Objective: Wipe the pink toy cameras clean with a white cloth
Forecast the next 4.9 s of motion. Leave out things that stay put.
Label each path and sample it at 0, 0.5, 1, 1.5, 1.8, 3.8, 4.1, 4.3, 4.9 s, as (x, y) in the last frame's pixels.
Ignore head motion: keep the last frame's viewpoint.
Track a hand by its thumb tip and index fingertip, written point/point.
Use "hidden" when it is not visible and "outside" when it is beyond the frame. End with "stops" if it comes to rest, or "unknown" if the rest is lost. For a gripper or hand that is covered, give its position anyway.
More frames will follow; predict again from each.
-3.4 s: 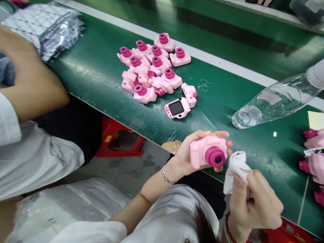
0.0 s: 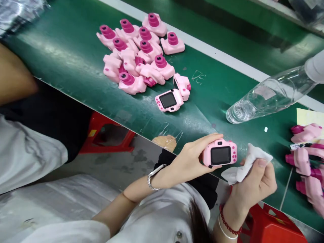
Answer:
white cloth: (247, 165) (241, 151) (243, 154) (246, 155) (248, 157) (257, 172) (251, 168) (247, 165) (236, 156)
pink toy camera: (220, 154) (219, 157) (222, 161) (227, 159) (232, 161) (289, 163) stops
pink toy camera: (169, 101) (169, 101) (169, 101) (169, 101) (169, 101) (187, 117) (193, 118) (203, 121) (203, 121)
pink toy camera: (182, 86) (182, 86) (182, 86) (182, 86) (182, 86) (182, 86) (182, 86) (182, 86) (205, 112)
pink toy camera: (151, 74) (151, 74) (151, 74) (151, 74) (151, 74) (151, 74) (151, 74) (151, 74) (162, 118)
pink toy camera: (163, 67) (163, 67) (163, 67) (163, 67) (163, 67) (163, 67) (163, 67) (163, 67) (180, 105)
pink toy camera: (173, 43) (173, 43) (173, 43) (173, 43) (173, 43) (173, 43) (173, 43) (172, 34) (202, 96)
pink toy camera: (154, 24) (154, 24) (154, 24) (154, 24) (154, 24) (154, 24) (154, 24) (165, 36) (193, 68)
left hand: (226, 166)/(226, 137) (226, 173)/(231, 144) (228, 181)/(232, 130) (234, 185)/(231, 127) (240, 185)/(236, 128) (196, 126)/(191, 109) (195, 115)/(192, 100) (167, 12)/(161, 2) (212, 80)/(207, 81)
right hand: (258, 157)/(245, 167) (239, 144)/(238, 144) (242, 150)/(234, 158) (238, 154)/(238, 148) (243, 155)/(242, 151) (267, 172)/(260, 173) unknown

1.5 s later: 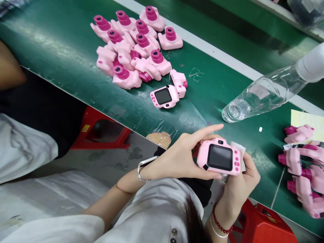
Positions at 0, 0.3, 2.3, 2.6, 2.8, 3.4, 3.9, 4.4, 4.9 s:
white cloth: (239, 154) (241, 156) (249, 171) (244, 167) (240, 163) (229, 155) (212, 156) (185, 138) (185, 147)
pink toy camera: (219, 157) (224, 159) (281, 162) stops
pink toy camera: (165, 97) (165, 97) (182, 114) (189, 116) (199, 119) stops
pink toy camera: (179, 82) (179, 82) (179, 82) (179, 82) (179, 82) (202, 110) (218, 129) stops
pink toy camera: (147, 70) (147, 70) (147, 70) (147, 70) (147, 70) (156, 114) (162, 117) (168, 132) (171, 137)
pink toy camera: (159, 62) (159, 62) (159, 62) (159, 62) (159, 62) (177, 102) stops
pink toy camera: (171, 38) (171, 38) (171, 38) (171, 38) (170, 28) (199, 93) (205, 99) stops
pink toy camera: (152, 18) (152, 18) (152, 18) (152, 18) (163, 31) (190, 65) (196, 79) stops
left hand: (224, 182)/(225, 125) (231, 182)/(230, 127) (191, 123)/(187, 106) (190, 112)/(188, 97) (165, 5)/outside (209, 77)/(204, 79) (172, 128)/(160, 100) (166, 141)/(164, 125) (162, 140)/(167, 134)
right hand: (231, 153)/(232, 147) (236, 154)/(236, 150) (259, 171)/(253, 172) unknown

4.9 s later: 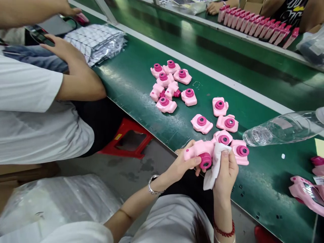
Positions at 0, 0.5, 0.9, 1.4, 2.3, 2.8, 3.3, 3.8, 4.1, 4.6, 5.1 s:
white cloth: (215, 166) (231, 161) (254, 195) (252, 197) (248, 189) (248, 190) (258, 181) stops
pink toy camera: (199, 155) (214, 159) (224, 167) (226, 167) (227, 170) (228, 168) (225, 175) stops
left hand: (203, 158)/(200, 152) (212, 146)/(232, 147) (217, 151)/(245, 159) (228, 157)/(247, 157) (238, 172)/(244, 157) (237, 172)/(242, 156) (235, 187)/(243, 164) (233, 198)/(244, 167) (232, 195)/(242, 165) (233, 192)/(242, 166) (234, 193)/(240, 165)
right hand: (223, 150)/(214, 158) (234, 161)/(227, 166) (260, 185)/(251, 188) (253, 185)/(243, 187) (248, 174)/(238, 169) (251, 179)/(242, 175) (244, 172)/(242, 172) (243, 175)/(243, 178) stops

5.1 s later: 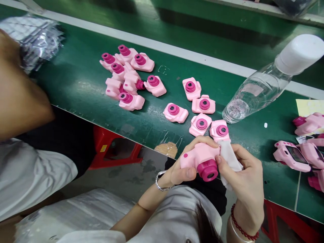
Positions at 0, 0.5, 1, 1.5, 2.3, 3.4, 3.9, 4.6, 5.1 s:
white cloth: (230, 158) (228, 167) (228, 179) (228, 181) hidden (238, 166) (245, 150) (232, 167) (252, 159)
pink toy camera: (201, 161) (202, 160) (202, 169) (197, 154) (210, 146) (215, 135) (205, 134) (189, 145) (206, 156)
left hand: (192, 183)/(212, 147) (196, 178)/(214, 143) (206, 200)/(218, 151) (175, 148)/(212, 128) (189, 138)/(212, 128) (196, 119)/(230, 132) (196, 121)/(221, 126) (178, 121)/(197, 147) (209, 171)/(219, 128)
right hand: (215, 155)/(218, 161) (219, 158)/(209, 158) (222, 165)/(214, 163) (225, 163)/(220, 172) unknown

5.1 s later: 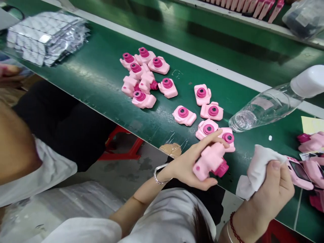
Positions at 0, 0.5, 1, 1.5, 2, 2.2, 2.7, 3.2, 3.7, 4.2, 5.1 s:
white cloth: (257, 170) (228, 147) (237, 171) (230, 172) (236, 167) (244, 173) (258, 164) (257, 178) (312, 199) (244, 166) (247, 182)
pink toy camera: (227, 139) (227, 139) (227, 139) (227, 139) (227, 139) (227, 139) (227, 139) (227, 139) (227, 139) (232, 159) (227, 177)
pink toy camera: (211, 161) (217, 161) (219, 151) (214, 150) (229, 151) (227, 159) (229, 171) (240, 170) (285, 177) stops
left hand: (217, 176)/(229, 136) (220, 167)/(229, 129) (226, 164)/(225, 116) (219, 128)/(226, 139) (242, 174)/(234, 135) (232, 175)/(231, 143) (231, 182)/(239, 152) (242, 188)/(244, 141) (221, 149)/(218, 128) (228, 166)/(233, 152) (235, 205)/(241, 158)
right hand: (268, 158)/(258, 171) (224, 158)/(220, 159) (246, 168)/(234, 173) (231, 169)/(224, 171) (236, 170)/(227, 167) (258, 165)/(245, 165) (262, 155)/(255, 157) (266, 164)/(254, 163) outside/(323, 195) (253, 157)/(246, 156) (260, 188)/(255, 179)

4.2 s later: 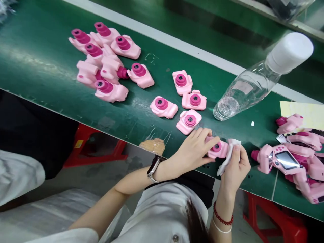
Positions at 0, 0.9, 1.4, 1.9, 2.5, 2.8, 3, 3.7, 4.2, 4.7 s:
white cloth: (229, 154) (230, 169) (231, 153) (213, 148) (235, 174) (214, 161) (199, 147) (199, 134) (226, 152) (206, 159)
pink toy camera: (217, 148) (208, 168) (208, 164) (197, 152) (199, 149) (202, 144) (197, 134) (207, 128) (203, 128) (203, 127)
left hand: (214, 155)/(218, 141) (216, 194)/(225, 146) (209, 167)/(211, 153) (196, 140)/(210, 141) (188, 119)/(216, 135) (192, 123)/(212, 125) (182, 108)/(203, 119) (194, 111)/(207, 127) (189, 111)/(212, 121) (186, 111)/(216, 126)
right hand: (237, 144)/(231, 143) (242, 174)/(237, 166) (246, 150)/(232, 152) (218, 146)/(210, 143) (252, 155)/(240, 168) (210, 158)/(206, 153) (195, 153)/(188, 145) (202, 134)/(199, 128) (236, 143)/(226, 143) (206, 151)/(204, 148)

